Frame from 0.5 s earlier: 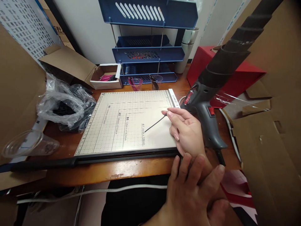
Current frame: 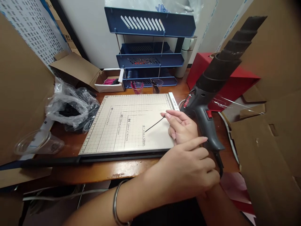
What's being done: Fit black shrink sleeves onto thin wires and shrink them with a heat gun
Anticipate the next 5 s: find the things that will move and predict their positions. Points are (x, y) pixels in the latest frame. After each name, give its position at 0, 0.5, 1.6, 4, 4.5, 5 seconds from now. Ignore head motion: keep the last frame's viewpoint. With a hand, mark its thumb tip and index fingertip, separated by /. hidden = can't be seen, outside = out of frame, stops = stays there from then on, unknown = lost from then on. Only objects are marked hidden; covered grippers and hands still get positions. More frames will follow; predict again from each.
thin black wire: (155, 124) (152, 128) (149, 126) (148, 125) (151, 117) (144, 115)
left hand: (214, 173)/(209, 174) (221, 187)/(213, 184) (224, 189)/(229, 195) unknown
right hand: (164, 112)/(164, 112) (160, 114)/(161, 114) (160, 114)/(161, 116) (160, 115)/(161, 117) (163, 112)/(162, 115) (158, 115)/(155, 117)

